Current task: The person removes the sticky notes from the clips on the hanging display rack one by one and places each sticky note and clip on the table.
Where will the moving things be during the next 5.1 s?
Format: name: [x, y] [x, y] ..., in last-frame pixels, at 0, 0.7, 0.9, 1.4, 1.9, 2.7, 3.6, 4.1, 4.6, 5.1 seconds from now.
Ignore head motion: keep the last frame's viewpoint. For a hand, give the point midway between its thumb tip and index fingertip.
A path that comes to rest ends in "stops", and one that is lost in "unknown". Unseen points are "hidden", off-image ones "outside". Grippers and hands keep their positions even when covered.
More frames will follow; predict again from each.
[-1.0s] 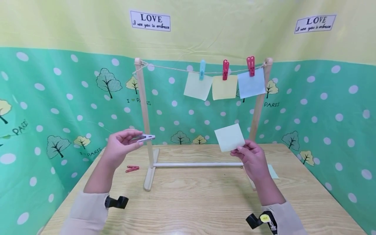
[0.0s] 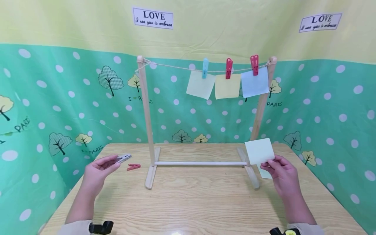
gray clothespin: [123, 159] [113, 165] [112, 166] [114, 167] [116, 168] [118, 168] [129, 175] [134, 175] stops
pale green sticky note: [260, 151] [278, 155] [280, 157] [284, 161] [289, 164] [289, 168] [289, 171] [288, 172] [285, 173] [285, 173]
left hand: [114, 161] [104, 167] [103, 169] [105, 170] [107, 170] [109, 169] [120, 176] [125, 176] stops
right hand: [268, 159] [287, 164] [290, 166] [296, 168] [301, 170] [302, 172] [301, 175] [298, 175] [297, 178] [299, 178]

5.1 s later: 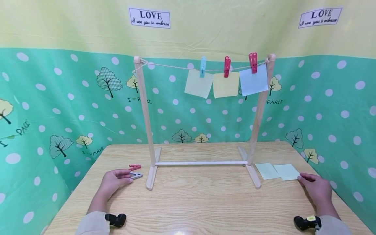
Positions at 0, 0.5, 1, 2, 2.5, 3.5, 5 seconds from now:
left hand: [128, 177] [128, 178] [127, 176] [129, 162] [135, 155] [154, 138] [174, 104]
right hand: [301, 177] [302, 178] [303, 177] [289, 158] [277, 152] [250, 136] [214, 113]

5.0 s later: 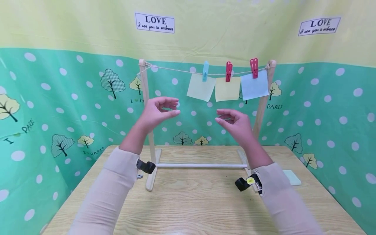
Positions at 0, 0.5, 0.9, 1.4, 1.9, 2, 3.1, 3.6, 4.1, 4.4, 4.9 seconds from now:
light blue clothespin: [206, 71] [206, 71] [206, 71] [206, 71] [205, 73] [205, 73] [204, 74] [196, 68] [188, 73] [184, 81] [177, 91]
pale green sticky note: [201, 87] [201, 87] [201, 87] [201, 87] [202, 89] [203, 89] [200, 94] [200, 100] [204, 101] [207, 107] [210, 114]
left hand: [176, 106] [184, 94] [191, 84] [198, 72] [202, 68] [203, 68] [199, 69] [189, 64] [182, 71] [178, 79] [171, 89]
right hand: [215, 115] [208, 107] [205, 102] [203, 99] [207, 99] [207, 99] [205, 101] [204, 105] [209, 110] [212, 115] [216, 123]

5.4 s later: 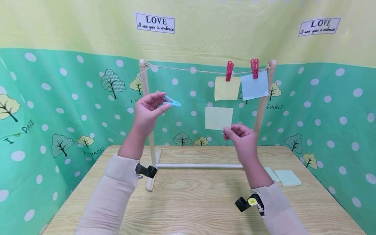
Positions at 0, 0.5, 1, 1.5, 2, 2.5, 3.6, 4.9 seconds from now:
light blue clothespin: [172, 102] [169, 114] [165, 125] [157, 136] [151, 145] [139, 153] [120, 166] [118, 168]
pale green sticky note: [219, 119] [227, 138] [231, 136] [238, 138] [245, 142] [254, 150] [274, 160] [281, 175]
left hand: [165, 100] [163, 113] [158, 124] [151, 136] [143, 146] [131, 155] [112, 169] [110, 168]
right hand: [223, 129] [231, 137] [238, 144] [245, 149] [253, 153] [263, 160] [283, 169] [293, 185]

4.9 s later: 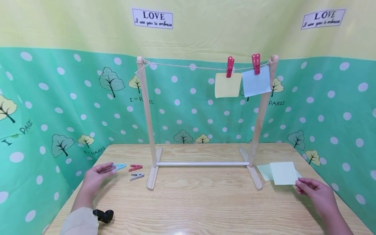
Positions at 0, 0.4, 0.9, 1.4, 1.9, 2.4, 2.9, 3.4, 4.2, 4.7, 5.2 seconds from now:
pale green sticky note: [284, 173] [283, 181] [278, 185] [277, 187] [276, 190] [277, 190] [274, 191] stops
left hand: [111, 168] [112, 170] [114, 171] [115, 171] [112, 170] [110, 168] [112, 165] [121, 160] [139, 151] [150, 145] [161, 137]
right hand: [295, 183] [293, 191] [292, 195] [291, 196] [290, 196] [291, 194] [292, 185] [290, 179] [274, 159] [268, 149] [260, 138]

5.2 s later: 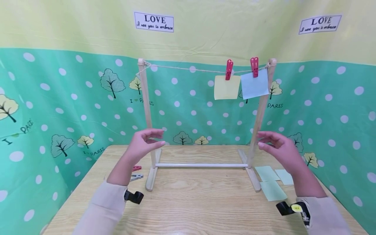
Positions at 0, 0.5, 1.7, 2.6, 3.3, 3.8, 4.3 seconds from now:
left hand: [161, 138] [174, 131] [194, 109] [214, 87] [227, 66] [227, 65] [230, 68]
right hand: [259, 139] [253, 131] [240, 108] [233, 100] stops

